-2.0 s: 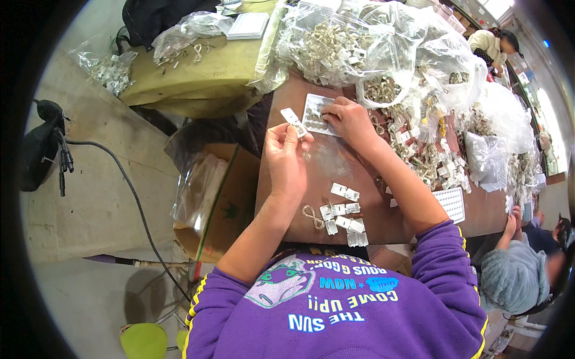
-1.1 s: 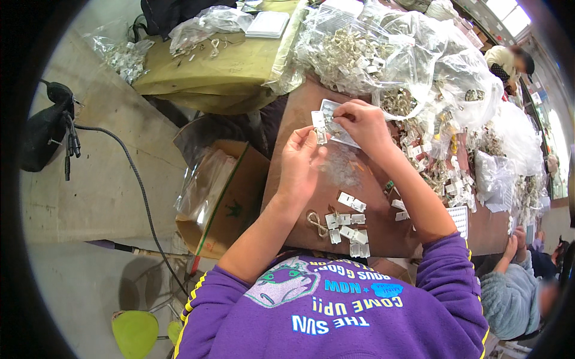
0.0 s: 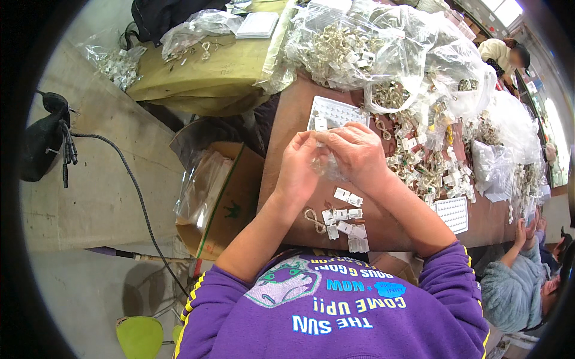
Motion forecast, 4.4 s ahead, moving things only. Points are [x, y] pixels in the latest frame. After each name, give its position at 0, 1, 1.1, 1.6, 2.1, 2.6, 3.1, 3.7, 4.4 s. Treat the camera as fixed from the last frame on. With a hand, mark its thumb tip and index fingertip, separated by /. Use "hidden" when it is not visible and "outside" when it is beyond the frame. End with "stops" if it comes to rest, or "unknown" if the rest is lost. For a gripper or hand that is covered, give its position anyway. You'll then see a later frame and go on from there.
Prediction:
white hinged plastic battery case: [321, 131] [323, 131] [323, 132] [331, 133] [334, 147] [348, 150] [345, 149] [328, 135] [341, 142]
left hand: [310, 131]/[314, 130] [315, 133]/[319, 132] [316, 133]/[319, 133] [318, 134]/[326, 132] [321, 138]/[333, 135] [339, 148]/[345, 142] [333, 144]/[344, 139] [318, 135]/[322, 125] [332, 142]/[335, 131]
right hand: [326, 146]/[319, 135] [329, 134]/[331, 127] [329, 136]/[330, 130] [346, 135]/[344, 115] [334, 153]/[335, 137] [352, 157]/[348, 139] [349, 156]/[347, 143] [389, 184]/[388, 178] [385, 200]/[383, 195]

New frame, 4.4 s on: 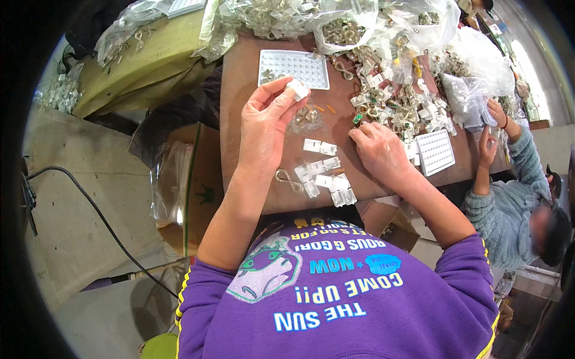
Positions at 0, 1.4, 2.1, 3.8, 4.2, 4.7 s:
white hinged plastic battery case: [298, 89] [311, 105] [315, 107] hidden hidden hidden
white hinged plastic battery case: [320, 147] [320, 147] [320, 147] [320, 147] [320, 147] [317, 128]
left hand: [288, 90]/[289, 79] [303, 98]/[312, 93] [309, 103]/[313, 96] outside [267, 146]/[263, 130] [302, 142]/[292, 124]
right hand: [361, 144]/[358, 139] [327, 97]/[328, 94] [325, 103]/[327, 98] [348, 75]/[346, 65] [320, 101]/[317, 93] [312, 123]/[304, 103]

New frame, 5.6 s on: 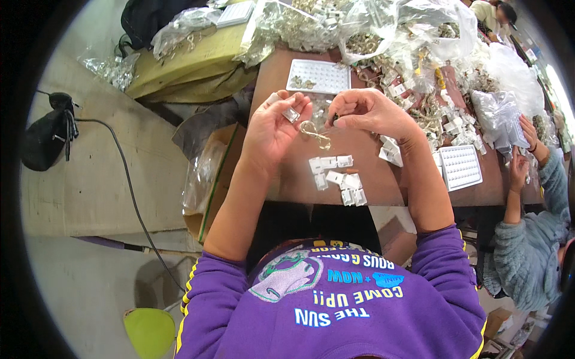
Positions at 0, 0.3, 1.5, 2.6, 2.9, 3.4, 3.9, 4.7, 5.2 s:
white hinged plastic battery case: [291, 114] [308, 100] [296, 96] [302, 99] [296, 99] [313, 93] [321, 89] [321, 86] [328, 90]
coiled LED wire with green circuit board: [316, 135] [335, 115] [332, 102] [333, 118] [336, 102] [354, 104] [352, 110] [350, 111] [346, 127]
left hand: [288, 96]/[295, 89] [332, 99]/[340, 93] [323, 90]/[328, 84] [323, 93]/[335, 94] [322, 96]/[321, 92] [318, 94]/[323, 87] [315, 97]/[311, 90] [317, 97]/[312, 91] [327, 105]/[320, 98]
right hand: [337, 126]/[330, 119] [340, 106]/[329, 76] [337, 104]/[338, 105] [333, 104]/[331, 86] [341, 99]/[342, 87] [345, 93]/[340, 91] [340, 96]/[336, 97] [338, 95]/[336, 101] [335, 106]/[339, 107]

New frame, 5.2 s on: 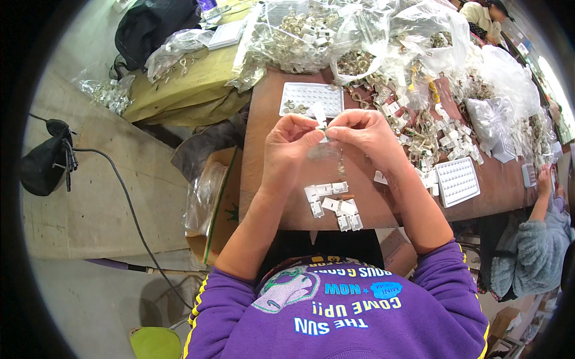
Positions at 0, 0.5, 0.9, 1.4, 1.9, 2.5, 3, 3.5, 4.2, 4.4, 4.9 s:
white hinged plastic battery case: [320, 119] [310, 116] [306, 119] [311, 121] [313, 121] [282, 111] [266, 115] [271, 112] [277, 110] [287, 109] [307, 115]
coiled LED wire with green circuit board: [340, 156] [325, 151] [324, 151] [323, 144] [317, 149] [297, 139] [289, 140] [291, 141] [292, 142] [298, 145] [309, 150]
left hand: [320, 132]/[313, 126] [313, 125]/[304, 122] [311, 124]/[300, 126] [317, 127]/[306, 129] [300, 119]/[302, 120] [276, 113]/[278, 114] [262, 117]/[265, 117] [265, 116]/[269, 115] [271, 115]/[275, 113] [280, 113]/[283, 111] [298, 117]/[302, 115]
right hand: [328, 133]/[332, 133] [323, 134]/[323, 137] [328, 142]/[327, 140] [332, 134]/[333, 131] [322, 140]/[324, 136] [350, 119]/[349, 115] [311, 104]/[309, 99] [311, 97]/[308, 93] [300, 96]/[299, 90] [308, 101]/[309, 93] [317, 122]/[312, 115]

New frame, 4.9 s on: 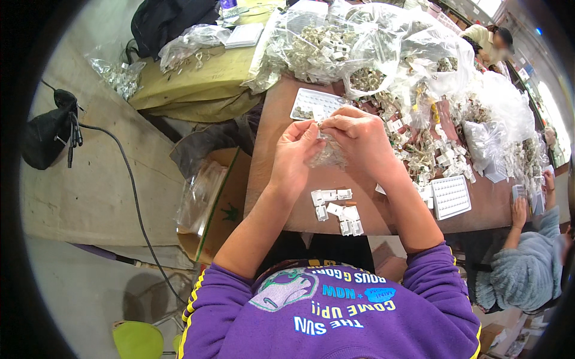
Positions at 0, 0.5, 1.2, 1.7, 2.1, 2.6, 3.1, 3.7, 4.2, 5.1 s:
white hinged plastic battery case: [320, 123] [317, 124] [292, 117] [317, 125] [321, 129] [319, 124] [323, 136] [328, 132] [331, 133] [307, 119]
coiled LED wire with green circuit board: [317, 156] [316, 160] [302, 148] [314, 160] [316, 164] [315, 162] [313, 164] [324, 154] [327, 159] [310, 148]
left hand: [311, 124]/[313, 122] [306, 123]/[311, 123] [285, 120]/[288, 119] [309, 124]/[311, 124] [313, 128]/[316, 128] [309, 124]/[313, 122] [310, 125]/[323, 123] [323, 133]/[330, 129] [326, 134]/[333, 130] [300, 116]/[301, 111]
right hand: [329, 130]/[326, 124] [322, 127]/[317, 115] [316, 111]/[315, 107] [324, 123]/[324, 117] [327, 134]/[325, 128] [327, 131]/[325, 112] [325, 137]/[325, 125] [331, 138]/[332, 127] [333, 138]/[331, 128] [350, 144]/[350, 141]

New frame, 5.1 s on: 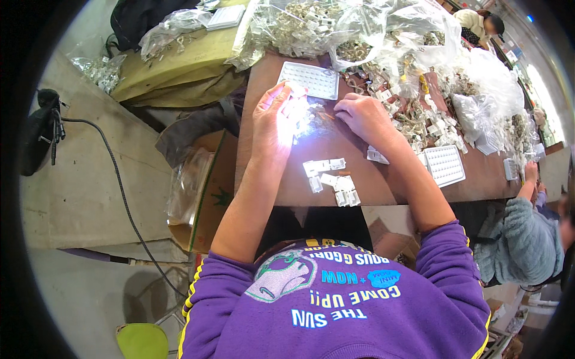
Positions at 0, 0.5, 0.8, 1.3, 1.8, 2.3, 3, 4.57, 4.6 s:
white hinged plastic battery case: [295, 91] [305, 91] [311, 97] [323, 108] [324, 111] [323, 110] hidden hidden hidden
coiled LED wire with green circuit board: [299, 119] [305, 118] [305, 127] [315, 129] [316, 132] [316, 132] hidden hidden hidden
left hand: [287, 88]/[288, 83] [299, 90]/[297, 83] [303, 96]/[305, 89] [315, 103]/[323, 100] [318, 105]/[324, 101] [314, 103]/[322, 101] [329, 13]/outside [330, 112]/[328, 105] [330, 109]/[329, 102]
right hand: [340, 115]/[339, 112] [336, 111]/[338, 108] [338, 100]/[337, 96] [336, 99]/[337, 100] [333, 108]/[336, 104] [334, 106]/[337, 104] [363, 85]/[362, 74] [354, 95]/[351, 86] [355, 93]/[352, 85]

